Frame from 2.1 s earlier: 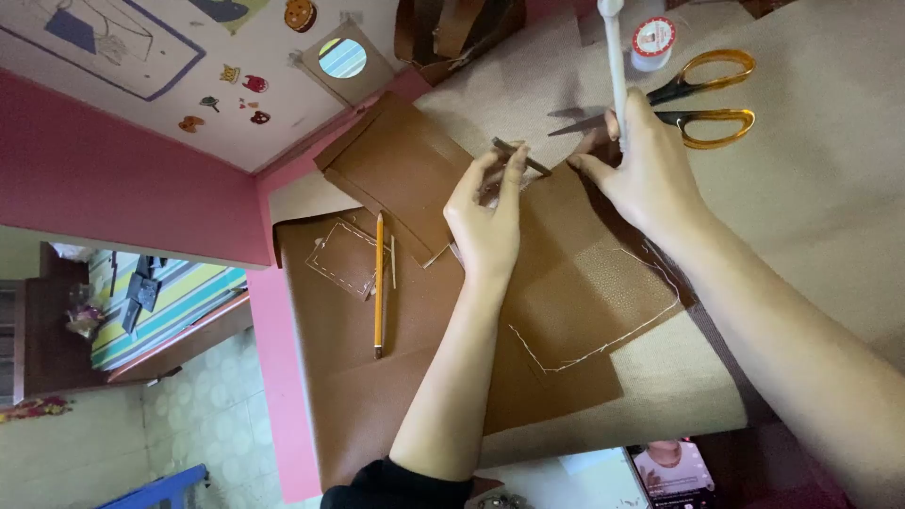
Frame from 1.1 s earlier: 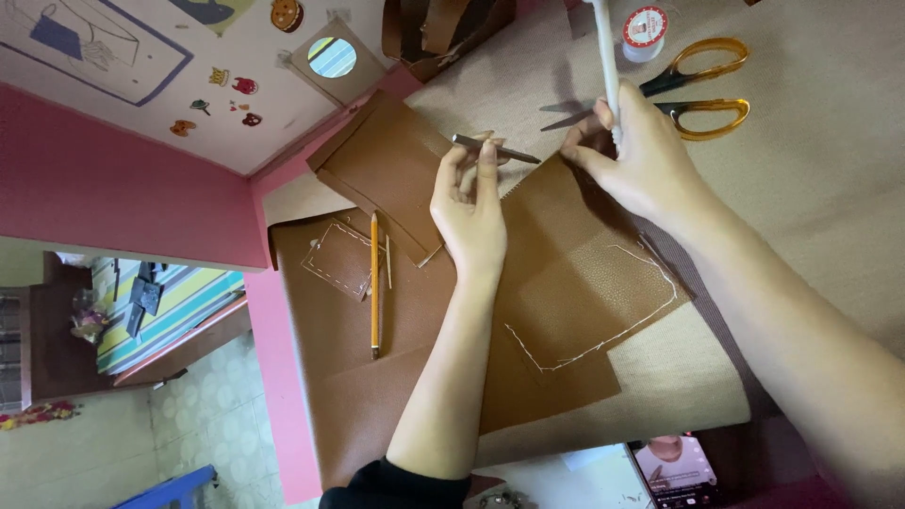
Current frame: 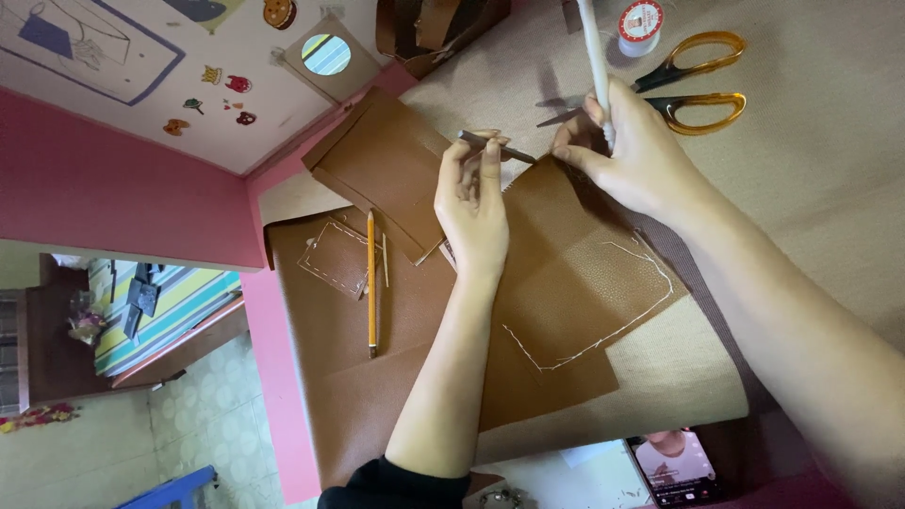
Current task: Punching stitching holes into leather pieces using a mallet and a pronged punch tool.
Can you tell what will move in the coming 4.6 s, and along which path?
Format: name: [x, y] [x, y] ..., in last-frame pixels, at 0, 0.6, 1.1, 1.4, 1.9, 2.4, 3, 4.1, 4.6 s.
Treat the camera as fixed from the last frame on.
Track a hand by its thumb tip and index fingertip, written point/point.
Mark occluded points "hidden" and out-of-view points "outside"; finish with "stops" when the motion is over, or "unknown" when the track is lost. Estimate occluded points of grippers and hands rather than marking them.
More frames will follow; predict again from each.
small white mallet: [594, 47] [591, 48] [586, 48] [585, 47] [577, 53] [579, 28] [533, 79] [617, 55] [600, 80]
metal pronged punch: [498, 147] [507, 148] [512, 148] [516, 150] [523, 150] [518, 140] [513, 137] [526, 143] [524, 144]
left hand: [488, 150]/[487, 143] [500, 149]/[502, 140] [509, 152]/[506, 141] [512, 151]/[512, 142] [524, 153]/[522, 147] [523, 161]/[520, 148] [522, 159]/[521, 154] [529, 164]/[529, 153] [531, 161]/[527, 150]
right hand: [558, 151]/[596, 125] [560, 151]/[596, 127] [560, 152]/[595, 129] [560, 152]/[595, 129] [551, 142]/[588, 130] [590, 77]/[574, 86] [585, 102]/[587, 87] [663, 61]/[670, 74] [644, 63]/[650, 74]

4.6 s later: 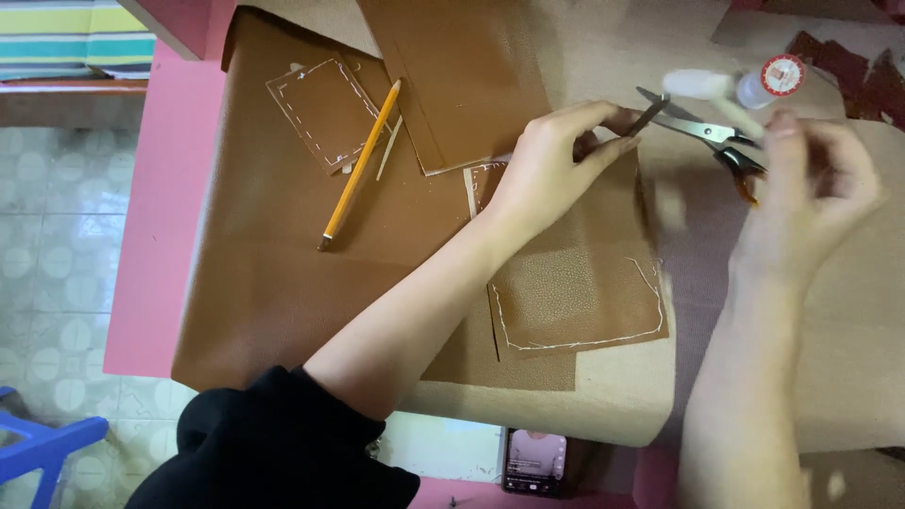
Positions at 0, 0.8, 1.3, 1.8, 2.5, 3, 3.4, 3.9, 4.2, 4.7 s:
small white mallet: [730, 107] [723, 105] [722, 72] [763, 59] [749, 84] [743, 56] [745, 56] [734, 73] [779, 49] [791, 50]
metal pronged punch: [641, 122] [646, 123] [648, 120] [649, 115] [649, 114] [650, 121] [651, 110] [663, 118] stops
left hand: [635, 144]/[638, 129] [635, 144]/[638, 136] [635, 143]/[642, 125] [639, 139]/[637, 130] [635, 140]/[642, 126] [640, 140]/[646, 127] [645, 140]/[633, 136] [651, 145]/[643, 136] [647, 144]/[638, 143] [647, 145]/[634, 148]
right hand: [782, 119]/[778, 133] [781, 115]/[753, 148] [777, 78]/[774, 89] [784, 76]/[793, 74] [748, 94]/[761, 126] [728, 93]/[741, 120] [740, 81]/[756, 115] [746, 92]/[764, 93] [768, 75]/[760, 87] [774, 73]/[799, 126]

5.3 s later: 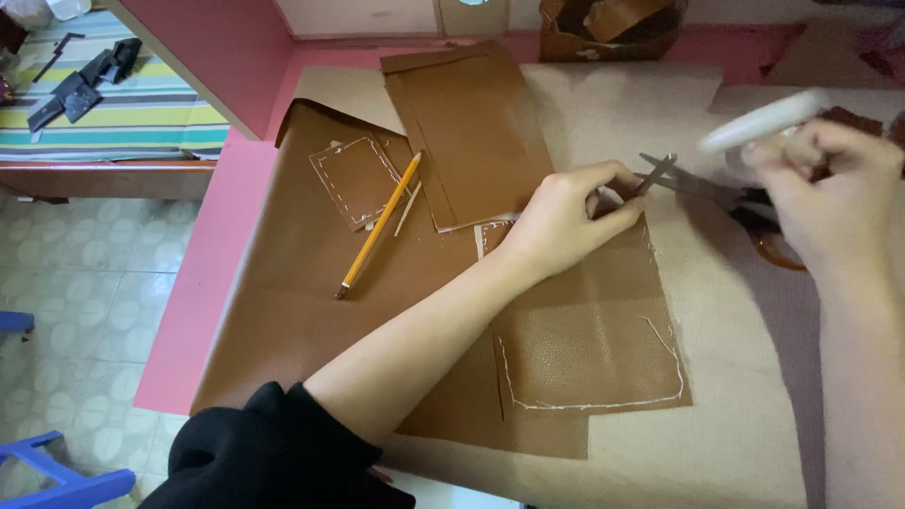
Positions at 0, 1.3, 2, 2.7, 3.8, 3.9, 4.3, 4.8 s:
small white mallet: [782, 139] [801, 116] [843, 105] [746, 99] [748, 101] [692, 113] [790, 86] [785, 101]
metal pronged punch: [652, 178] [696, 134] [630, 153] [541, 90] [472, 76] [462, 81] [619, 88] [619, 117]
large brown leather piece with white stitching: [583, 311] [583, 289] [585, 312] [585, 312] [540, 234] [550, 238] stops
left hand: [639, 210]/[636, 203] [673, 163]/[652, 143] [601, 172]/[580, 177] [513, 118]/[521, 144] [476, 104]/[483, 101] [486, 100]/[495, 114] [642, 113]/[644, 114] [636, 144]/[619, 144]
right hand: [756, 152]/[813, 189] [805, 128]/[830, 168] [819, 101]/[853, 160] [685, 175]/[755, 194] [651, 188]/[709, 184] [632, 199]/[695, 189] [742, 129]/[726, 150] [726, 137]/[756, 151]

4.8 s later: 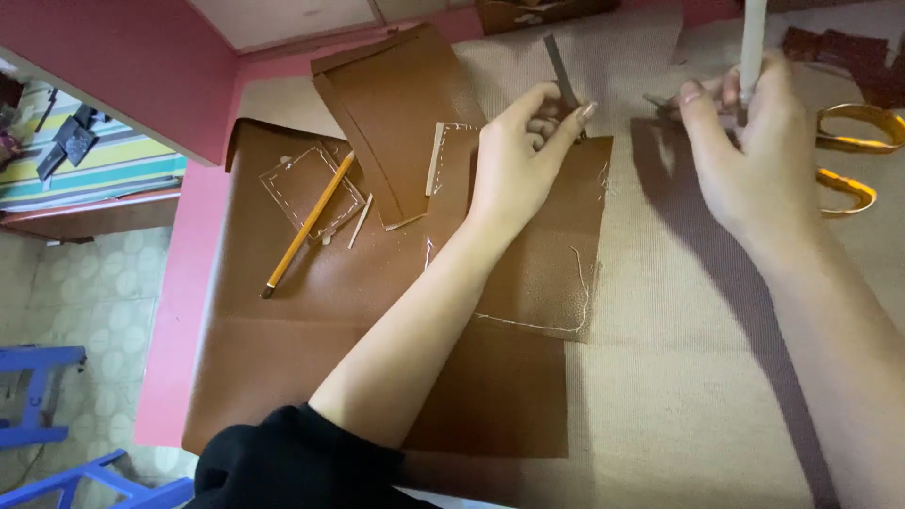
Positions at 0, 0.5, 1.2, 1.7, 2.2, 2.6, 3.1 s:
small white mallet: [754, 35] [766, 47] [748, 38] [714, 42] [689, 60] [688, 55] [728, 14]
metal pronged punch: [564, 85] [573, 87] [589, 91] [601, 90] [599, 90] [602, 96] [605, 98]
left hand: [587, 113]/[570, 115] [594, 118]/[577, 128] [602, 124]/[589, 126] [608, 129]/[588, 114] [605, 127]/[598, 125] stops
right hand: [692, 87]/[727, 99] [704, 81]/[742, 92] [750, 54]/[722, 78] [796, 55]/[790, 72] [771, 46]/[773, 95] [771, 50]/[761, 90] [773, 60]/[767, 105]

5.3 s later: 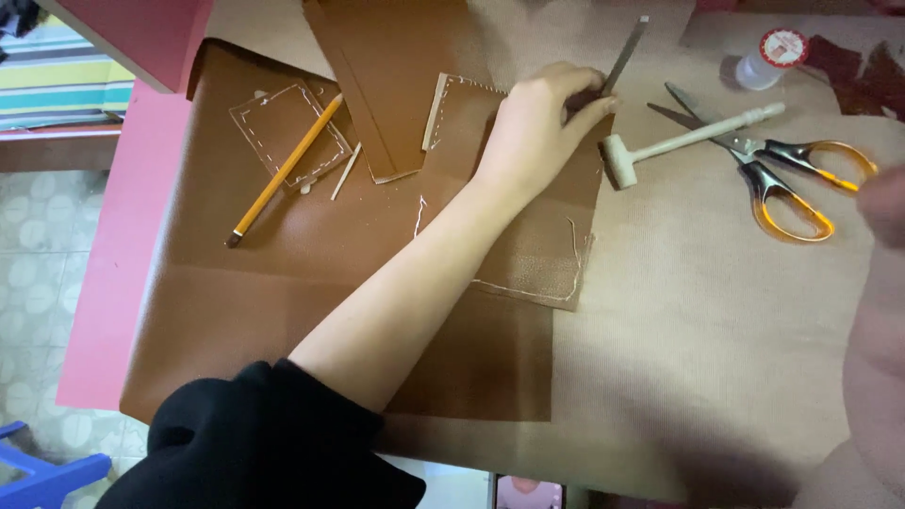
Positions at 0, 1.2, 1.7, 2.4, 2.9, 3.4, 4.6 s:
small white mallet: [679, 141] [679, 141] [679, 141] [738, 26] outside [755, 23] [701, 46]
metal pronged punch: [621, 64] [619, 66] [625, 61] [634, 77] [632, 70] [632, 67] [632, 77]
left hand: [616, 102]/[599, 103] [613, 100]/[602, 90] [617, 100]/[601, 103] [618, 109]/[619, 109] [615, 109]/[613, 105] [619, 101]/[597, 114] [623, 109]/[612, 101]

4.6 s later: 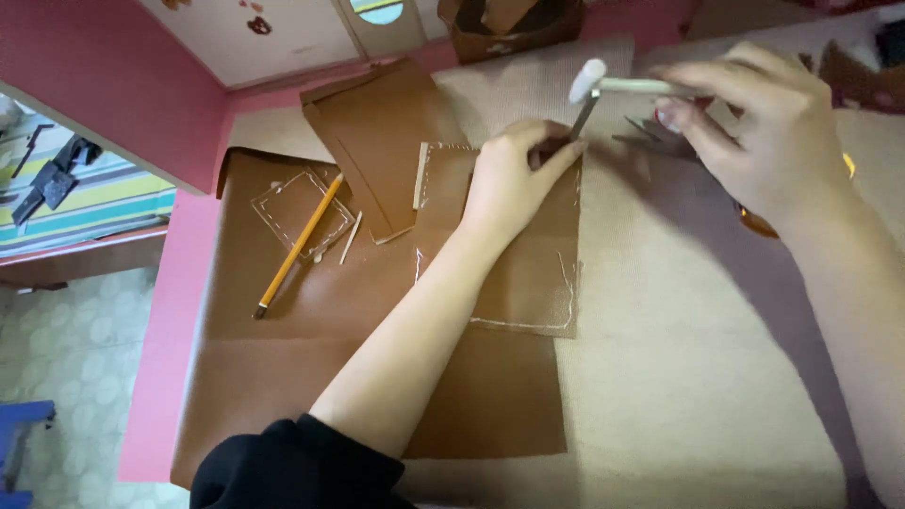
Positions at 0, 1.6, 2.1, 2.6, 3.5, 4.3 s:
left hand: [579, 147]/[569, 141] [582, 137]/[567, 164] [578, 137]/[565, 164] [579, 137]/[567, 158] stops
right hand: [676, 89]/[677, 65] [672, 105]/[663, 106] [677, 93]/[685, 108] [635, 102]/[676, 143] [645, 103]/[677, 133] [638, 129]/[646, 132]

